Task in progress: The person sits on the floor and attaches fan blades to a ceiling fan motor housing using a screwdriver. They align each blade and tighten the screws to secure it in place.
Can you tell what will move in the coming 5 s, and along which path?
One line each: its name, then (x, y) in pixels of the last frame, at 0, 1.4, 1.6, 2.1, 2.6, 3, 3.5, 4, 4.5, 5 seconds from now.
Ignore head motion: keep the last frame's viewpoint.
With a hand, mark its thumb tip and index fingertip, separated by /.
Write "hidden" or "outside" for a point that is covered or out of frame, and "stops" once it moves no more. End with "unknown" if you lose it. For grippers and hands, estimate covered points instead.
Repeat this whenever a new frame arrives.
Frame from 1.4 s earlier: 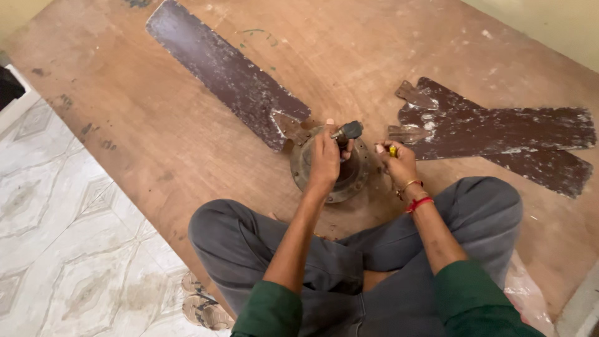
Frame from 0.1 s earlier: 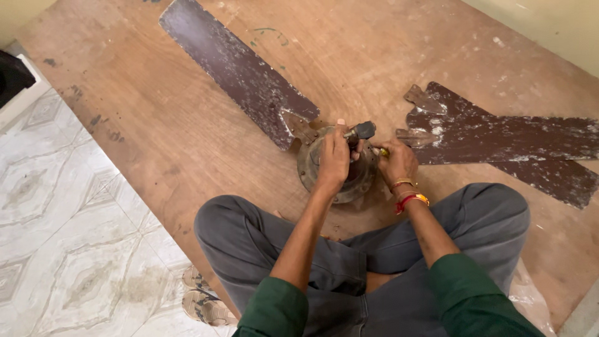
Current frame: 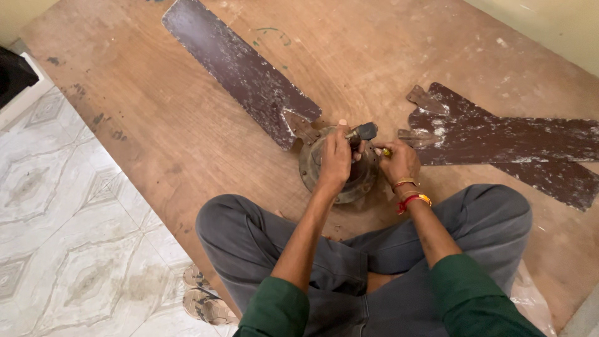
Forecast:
small yellow screwdriver: (386, 153) (417, 176) (420, 176) (427, 173) (430, 172) (427, 172) (424, 175) (411, 180) (407, 183) (410, 174)
small dark screw: hidden (425, 148) (426, 149) (433, 150) hidden hidden hidden (409, 155) (403, 157) (399, 166)
left hand: (342, 121)/(361, 140) (326, 119)/(348, 141) (335, 120)/(355, 145) (342, 118)/(360, 143) stops
right hand: (378, 152)/(375, 145) (435, 150)/(421, 150) (439, 148)/(423, 151) (444, 150)/(430, 151) (432, 155)/(436, 146) (438, 149)/(429, 141) (434, 152)/(430, 142) (413, 157)/(409, 148) (406, 160)/(402, 153) (391, 174)/(393, 169)

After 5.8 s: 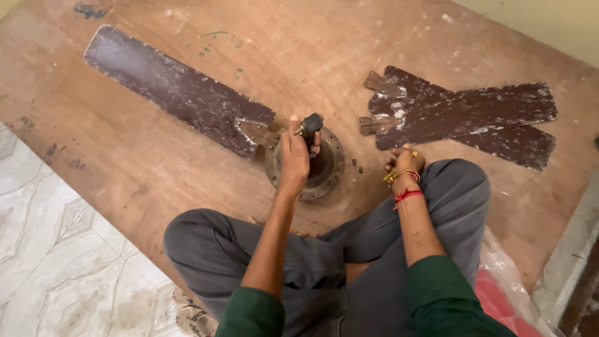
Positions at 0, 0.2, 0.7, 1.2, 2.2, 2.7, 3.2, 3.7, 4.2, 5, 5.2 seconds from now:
worn brown fan blade: (461, 114) (461, 114) (465, 111) (465, 120) (421, 114) (414, 106) (412, 104) stops
small yellow screwdriver: (413, 155) (418, 154) hidden hidden (401, 148) (400, 142) (399, 142) (400, 142) (400, 141) (401, 145) (402, 146)
left hand: (292, 119)/(314, 139) (291, 116)/(315, 140) (287, 120)/(313, 142) (286, 124)/(309, 140) (292, 122)/(315, 144) (297, 119)/(317, 136) (294, 119)/(317, 137) (293, 119)/(312, 125) (292, 120)/(315, 133) stops
right hand: (405, 143)/(397, 147) (417, 139)/(408, 141) (415, 127)/(410, 137) (411, 119)/(407, 140) (389, 133)/(391, 148) (388, 131)/(390, 147) (386, 130)/(388, 148) (388, 130)/(389, 148) (389, 128)/(391, 145) (396, 122)/(390, 146) (384, 138)/(388, 154)

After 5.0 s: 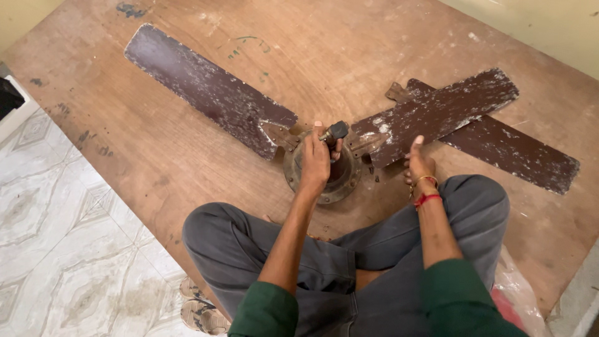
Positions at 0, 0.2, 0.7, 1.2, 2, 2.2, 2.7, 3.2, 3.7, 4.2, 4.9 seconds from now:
small yellow screwdriver: (417, 158) (418, 159) (415, 160) (409, 160) (409, 159) (408, 159) (407, 159) (408, 160) (395, 167) (381, 174) (379, 173)
right hand: (414, 135)/(406, 159) (400, 151)/(403, 166) (398, 150)/(401, 169) (395, 154)/(397, 162) (397, 153)/(397, 162) (395, 154)/(397, 163) (394, 153)/(397, 162) (396, 154)/(398, 163) (402, 150)/(403, 169) (382, 179)/(380, 176) (368, 176)/(370, 170)

